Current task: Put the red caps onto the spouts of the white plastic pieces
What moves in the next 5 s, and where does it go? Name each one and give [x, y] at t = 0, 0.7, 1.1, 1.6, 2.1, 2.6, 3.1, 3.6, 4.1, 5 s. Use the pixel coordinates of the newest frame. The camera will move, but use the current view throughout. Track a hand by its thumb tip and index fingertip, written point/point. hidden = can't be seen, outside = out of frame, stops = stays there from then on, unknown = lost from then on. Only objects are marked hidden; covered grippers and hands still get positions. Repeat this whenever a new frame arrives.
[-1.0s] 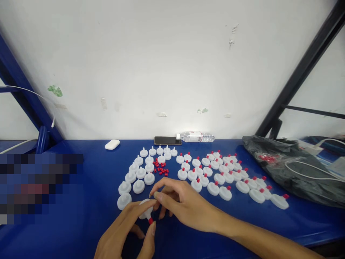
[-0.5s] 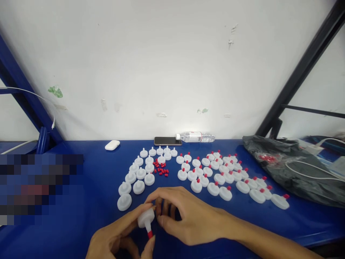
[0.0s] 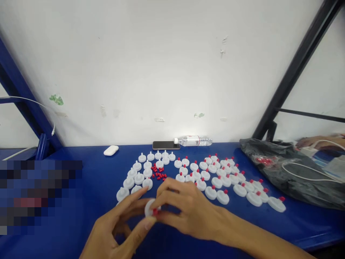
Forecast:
white plastic piece with red cap: [151, 209] [173, 172] stops
white plastic spout piece: [148, 183] [149, 184] [154, 186] [150, 183] [156, 178] [153, 169] [153, 169] [153, 169] [154, 169] [155, 167]
small red cap: hidden hidden hidden hidden [164, 177] [162, 172] [161, 169] [160, 169] [160, 170] hidden
right hand: [155, 213]/[151, 211] [169, 170]/[170, 169] [166, 178]/[166, 175] [167, 178]/[169, 176] [166, 179]/[168, 177] [164, 175]/[163, 174] [163, 172]/[162, 172] [163, 170]/[160, 171] [162, 169]/[162, 171] [162, 172]/[161, 173]

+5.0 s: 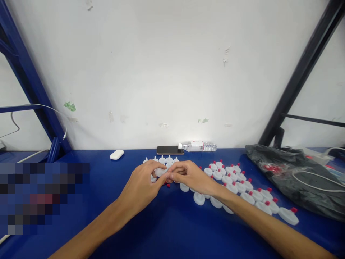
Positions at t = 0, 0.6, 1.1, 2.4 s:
white plastic spout piece: [160, 172] [162, 167] [164, 172] [171, 195]
left hand: [171, 171]/[168, 171] [171, 169]/[166, 160] [177, 180]/[171, 171] [161, 165]/[158, 167]
right hand: [167, 177]/[165, 178] [173, 162]/[167, 167] [174, 161]/[169, 166] [176, 158]/[175, 161]

